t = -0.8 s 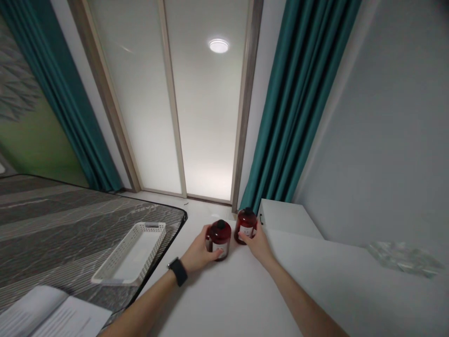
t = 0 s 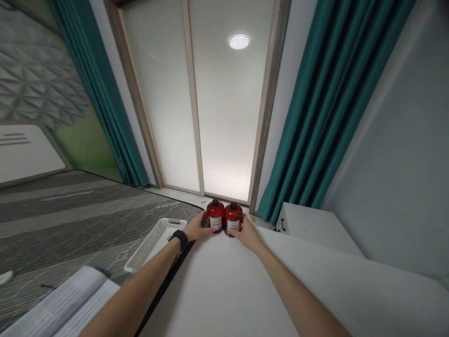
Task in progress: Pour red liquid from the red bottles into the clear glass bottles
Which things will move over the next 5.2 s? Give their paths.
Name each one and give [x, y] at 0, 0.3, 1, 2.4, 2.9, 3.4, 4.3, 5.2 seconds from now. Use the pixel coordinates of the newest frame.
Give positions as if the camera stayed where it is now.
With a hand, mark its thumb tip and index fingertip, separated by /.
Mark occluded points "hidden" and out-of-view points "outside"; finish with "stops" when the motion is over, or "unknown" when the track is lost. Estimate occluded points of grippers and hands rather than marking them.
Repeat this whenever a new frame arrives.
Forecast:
left hand: [215, 229]/[213, 214] [212, 231]/[210, 216] [212, 229]/[210, 216] [210, 232]/[208, 219] [216, 241]/[217, 238] [269, 260]/[269, 260] [291, 308]/[293, 315] [285, 303]/[289, 311]
right hand: [229, 229]/[234, 214] [229, 231]/[233, 215] [231, 230]/[236, 209] [234, 231]/[240, 208] [243, 243]/[247, 220] [298, 276]/[291, 255] [330, 315]/[317, 301] [323, 316]/[312, 303]

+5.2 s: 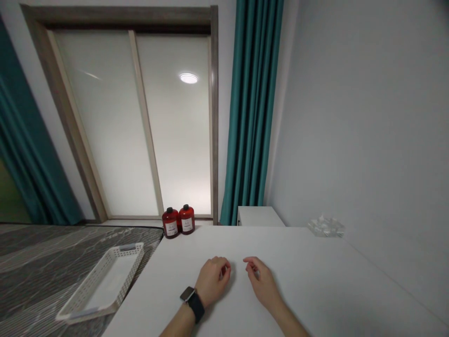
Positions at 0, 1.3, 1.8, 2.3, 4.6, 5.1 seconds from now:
clear square glass bottle: [318, 226] [318, 226] [318, 226] [318, 226] [275, 241] [256, 253]
clear square glass bottle: [335, 227] [335, 227] [335, 227] [335, 227] [290, 238] [271, 249]
right hand: [248, 266]/[243, 263] [246, 265]/[242, 262] [247, 263]/[242, 261] [247, 264]/[243, 262] [277, 227]/[280, 229] [278, 248]/[276, 234]

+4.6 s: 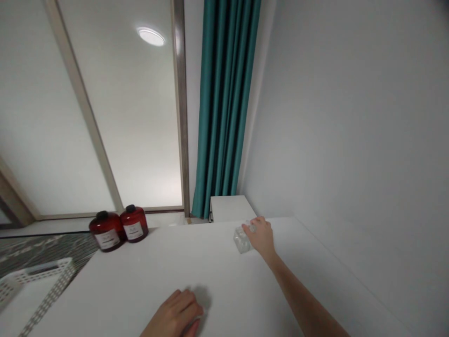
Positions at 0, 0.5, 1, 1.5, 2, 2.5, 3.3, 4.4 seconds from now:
red bottle with white label: [107, 231] [107, 231] [107, 231] [107, 231] [107, 231] [106, 233] [96, 275] [154, 262]
red bottle with white label: [134, 224] [134, 224] [134, 224] [134, 224] [134, 224] [134, 224] [132, 228] [199, 273]
clear square glass bottle: [243, 240] [220, 261] [227, 243] stops
clear square glass bottle: [258, 234] [238, 254] [244, 244] [248, 245] [244, 249] stops
right hand: [245, 225]/[248, 227] [244, 252]/[242, 235] [248, 243]/[249, 234] [247, 243]/[255, 231] [203, 287]/[195, 276] [202, 293]/[192, 287] [120, 224]/[133, 208] [199, 283]/[206, 250]

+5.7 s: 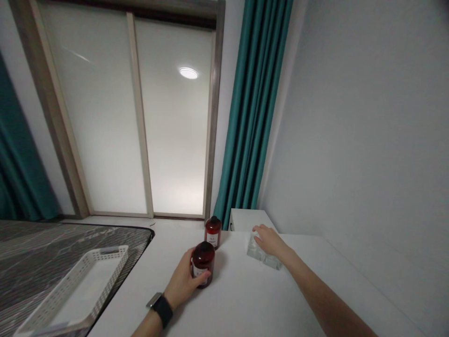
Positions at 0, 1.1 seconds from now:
red bottle with white label: [203, 263] [201, 254]
clear square glass bottle: [257, 246] [230, 284]
right hand: [257, 235]/[252, 232] [231, 281]/[233, 257]

